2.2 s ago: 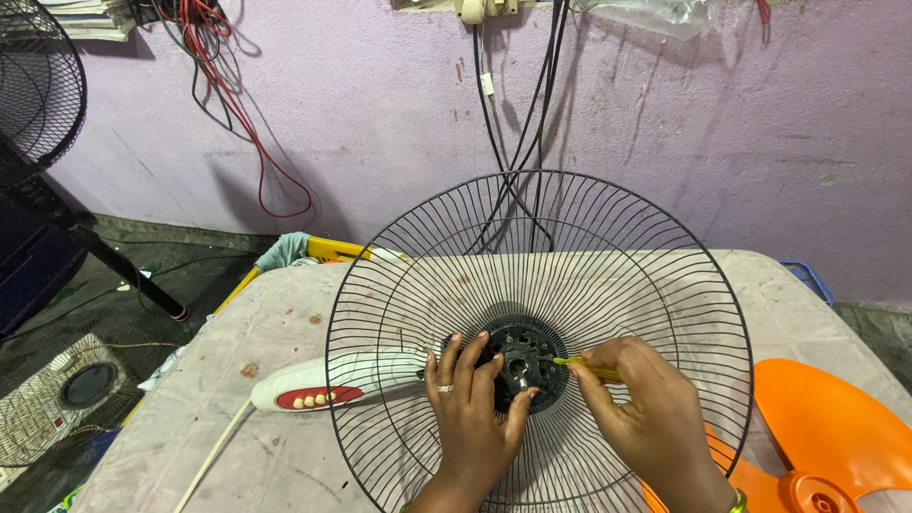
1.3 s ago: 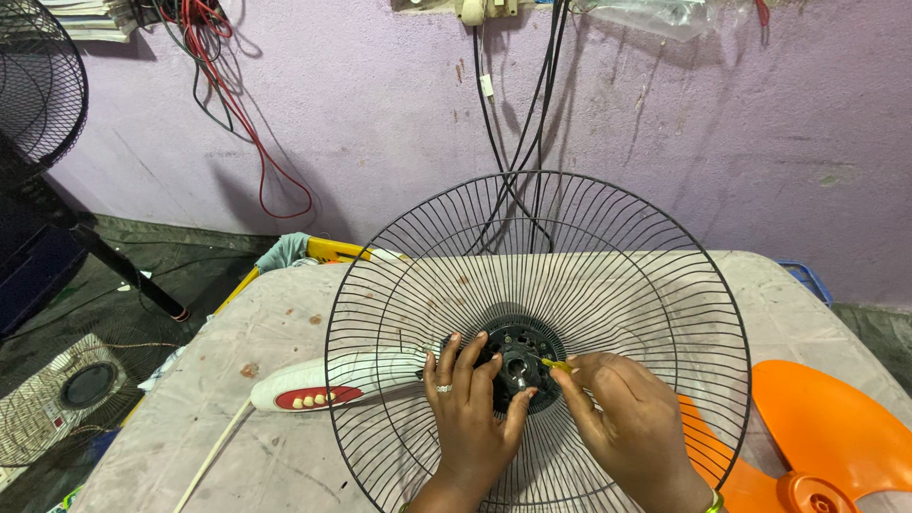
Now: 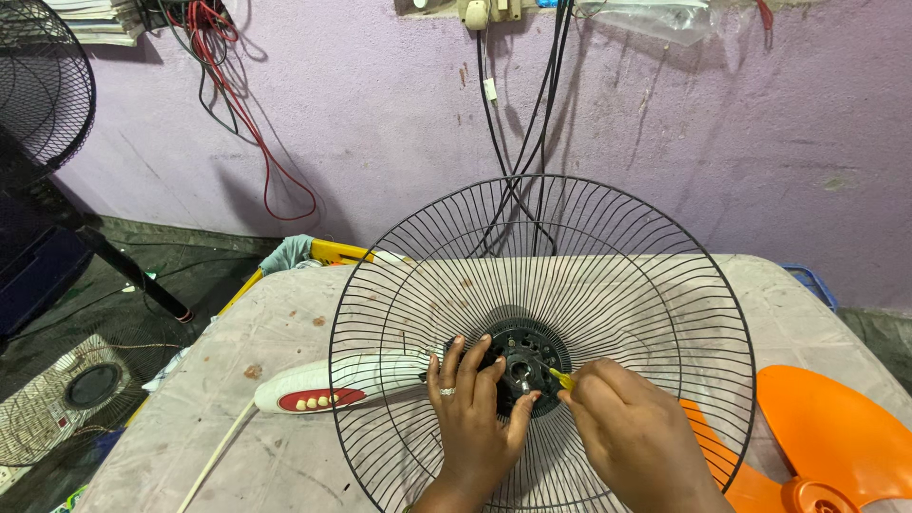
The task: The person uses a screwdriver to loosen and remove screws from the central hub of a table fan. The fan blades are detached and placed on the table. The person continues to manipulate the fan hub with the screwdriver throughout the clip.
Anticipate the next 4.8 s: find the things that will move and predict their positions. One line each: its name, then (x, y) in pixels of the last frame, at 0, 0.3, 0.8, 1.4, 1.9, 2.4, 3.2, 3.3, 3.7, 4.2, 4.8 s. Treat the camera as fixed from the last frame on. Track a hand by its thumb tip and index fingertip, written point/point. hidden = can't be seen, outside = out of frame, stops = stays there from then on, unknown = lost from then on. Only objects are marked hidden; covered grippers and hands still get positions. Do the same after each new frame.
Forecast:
right hand: (565, 398)/(578, 393) (573, 405)/(569, 378) (571, 404)/(569, 380) (564, 403)/(563, 381) (563, 406)/(563, 384) (564, 407)/(565, 383) (565, 403)/(565, 381) (566, 403)/(565, 381) (565, 395)/(567, 376) stops

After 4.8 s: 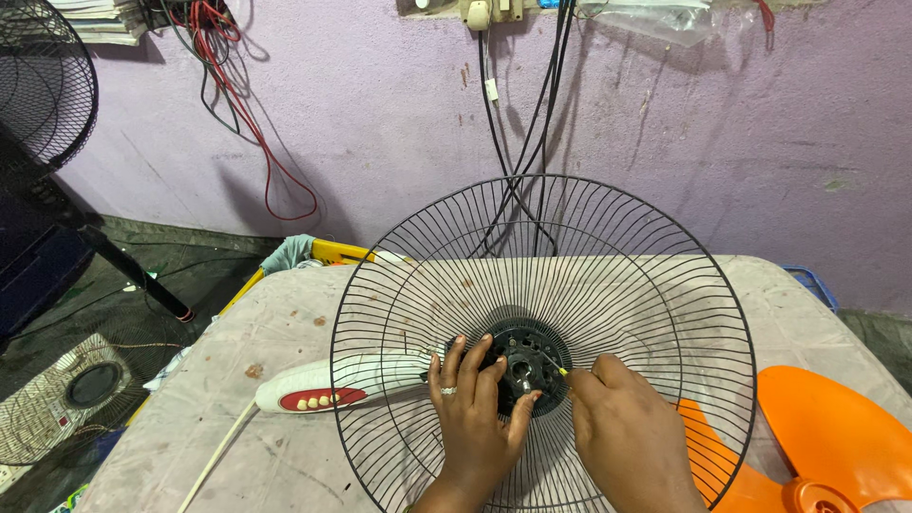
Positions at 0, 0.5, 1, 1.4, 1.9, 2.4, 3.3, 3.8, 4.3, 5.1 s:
yellow-handled screwdriver: (569, 376) (567, 381) (561, 379) (573, 371) (558, 367) (547, 354) (562, 356) (620, 369) (589, 399) (566, 385)
left hand: (534, 397)/(501, 366) (535, 396)/(501, 365) (535, 396)/(502, 365) (534, 398)/(503, 365) (538, 396)/(529, 357) (528, 393)/(496, 354) (527, 397)/(499, 364) (528, 396)/(508, 376) (529, 400)/(515, 386) (529, 403)/(517, 389)
right hand: (574, 396)/(573, 375) (575, 396)/(573, 379) (564, 393)/(565, 378) (574, 383)/(572, 361) (570, 377)/(561, 348) (540, 381)/(535, 352) (559, 372)/(549, 355) (605, 407)/(600, 337) (597, 418)/(608, 400) (572, 395)/(588, 356)

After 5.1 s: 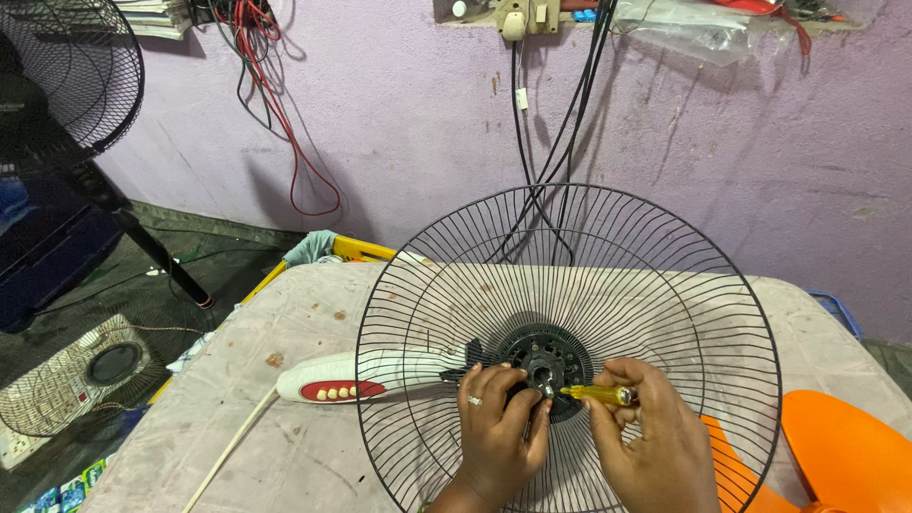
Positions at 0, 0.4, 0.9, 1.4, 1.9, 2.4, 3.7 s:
yellow-handled screwdriver: (587, 393) (580, 387) (570, 392) (567, 389) (566, 388) (580, 380) (581, 396)
right hand: (592, 403)/(611, 366) (585, 397)/(596, 367) (569, 400)/(582, 384) (570, 402)/(576, 386) (568, 401)/(574, 389) (584, 381)/(592, 371) (586, 408)/(592, 393)

